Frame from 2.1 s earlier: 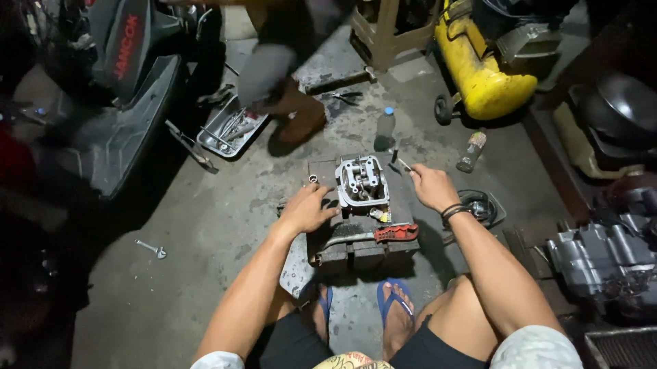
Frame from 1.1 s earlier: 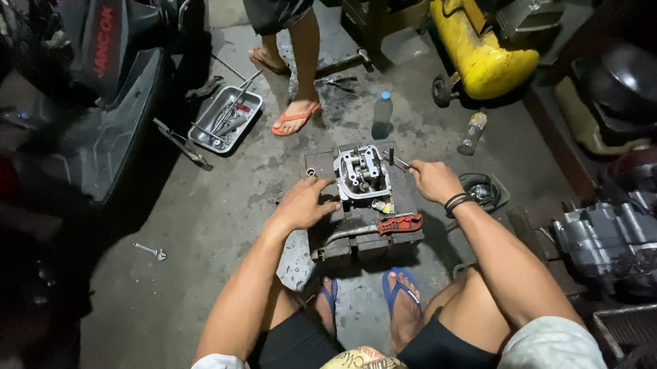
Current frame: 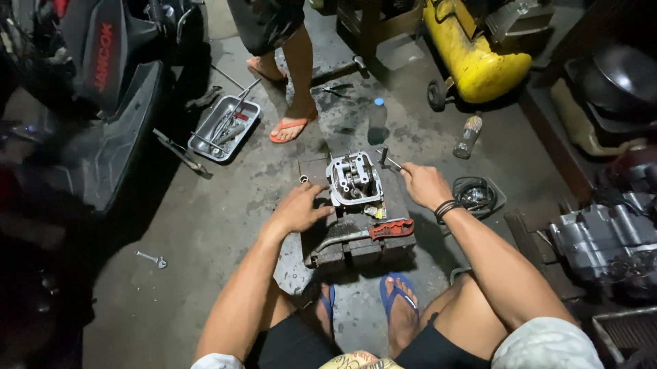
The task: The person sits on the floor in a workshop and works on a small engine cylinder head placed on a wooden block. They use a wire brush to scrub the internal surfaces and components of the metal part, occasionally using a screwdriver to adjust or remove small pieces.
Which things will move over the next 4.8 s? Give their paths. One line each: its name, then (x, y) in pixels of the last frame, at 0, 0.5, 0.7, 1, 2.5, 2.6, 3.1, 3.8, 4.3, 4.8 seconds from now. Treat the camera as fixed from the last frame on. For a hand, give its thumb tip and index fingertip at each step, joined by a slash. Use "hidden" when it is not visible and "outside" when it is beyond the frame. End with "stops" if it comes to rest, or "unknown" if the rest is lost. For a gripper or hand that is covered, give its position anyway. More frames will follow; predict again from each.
metal T-handle wrench: (392, 162) (391, 158) (392, 165) (389, 165) (394, 164) (395, 158) (391, 164) (388, 135) (378, 145) (364, 178)
left hand: (333, 210)/(326, 189) (334, 211)/(328, 188) (333, 209)/(329, 187) (335, 210)/(329, 186) (322, 179)/(316, 183) (323, 179)/(318, 181) (327, 195)/(327, 187) (335, 185)/(335, 170) (333, 187)/(330, 168) (321, 186)/(315, 169)
right hand: (407, 174)/(405, 170) (407, 169)/(402, 164) (408, 175)/(406, 173) (404, 174)/(403, 170) (410, 175)/(407, 172) (410, 171)/(407, 167) (407, 173)/(407, 170) (381, 142)/(384, 147) (371, 158)/(376, 164) (379, 183)/(381, 173)

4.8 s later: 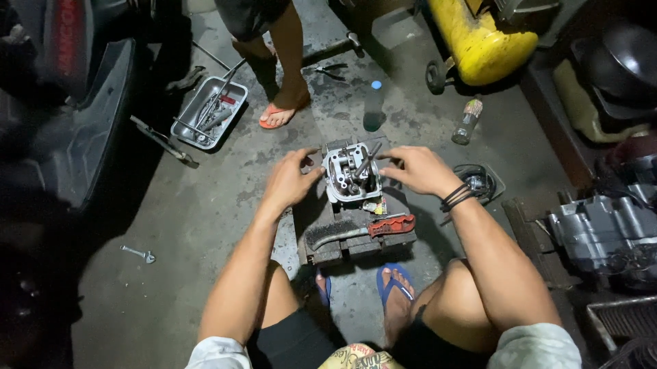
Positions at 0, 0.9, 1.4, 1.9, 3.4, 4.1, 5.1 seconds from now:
metal T-handle wrench: (366, 163) (372, 168) (375, 163) (377, 159) (374, 164) (373, 158) (375, 150)
left hand: (320, 171)/(313, 153) (310, 180)/(304, 162) (292, 197)/(292, 177) (311, 221)/(314, 200) (333, 234)/(330, 208) (346, 245)/(338, 225) (340, 242)/(336, 222)
right hand: (383, 168)/(384, 157) (376, 181)/(379, 166) (383, 170)/(378, 155) (395, 146)/(388, 138) (387, 175)/(381, 168) (381, 166)/(381, 165) (372, 163)/(371, 159)

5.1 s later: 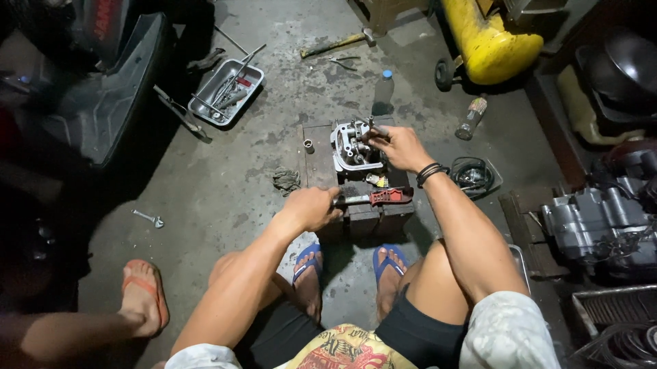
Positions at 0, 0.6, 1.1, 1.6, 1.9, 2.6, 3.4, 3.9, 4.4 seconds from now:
right hand: (370, 141)/(370, 138) (373, 157)/(373, 136) (370, 157)/(375, 134) (372, 156)/(375, 135) (372, 157)/(375, 138) (370, 156)/(375, 139) (374, 142)/(372, 138) (359, 157)/(378, 137) (369, 156)/(387, 143)

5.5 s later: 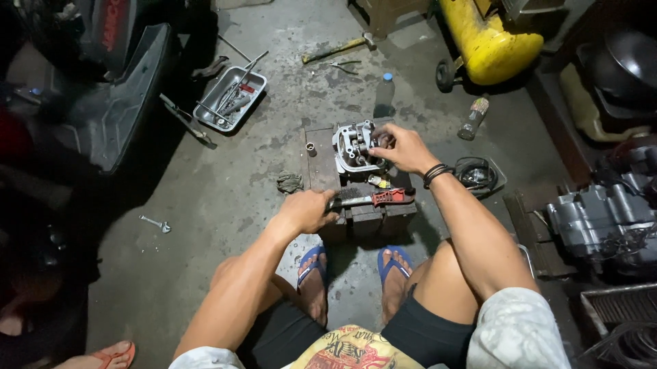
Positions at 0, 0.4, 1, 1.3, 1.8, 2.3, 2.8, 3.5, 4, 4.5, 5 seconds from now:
left hand: (334, 216)/(330, 198) (334, 214)/(329, 198) (338, 213)/(332, 197) (332, 208)/(331, 188) (338, 208)/(335, 188) (336, 206)/(331, 188) (337, 206)/(330, 190) (335, 205)/(332, 185) (336, 205)/(330, 188) (340, 200)/(336, 180) (334, 196)/(331, 174)
right hand: (372, 155)/(376, 137) (369, 155)/(379, 144) (375, 149)/(378, 136) (372, 148)/(377, 131) (373, 148)/(376, 131) (379, 141)/(378, 133) (380, 142)/(377, 129) (375, 144)/(376, 139) (376, 146)/(381, 143) (374, 145)/(379, 140) (380, 142)/(385, 136)

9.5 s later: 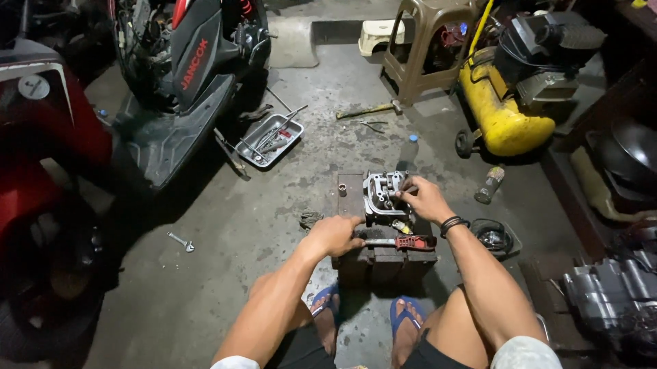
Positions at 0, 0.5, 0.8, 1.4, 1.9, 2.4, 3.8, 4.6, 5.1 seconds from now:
left hand: (363, 242)/(358, 223) (360, 239)/(357, 222) (363, 241)/(357, 224) (358, 247)/(356, 229) (363, 248)/(364, 230) (377, 249)/(378, 227) (371, 240)/(371, 218) (368, 236)/(369, 214) (364, 233)/(364, 214)

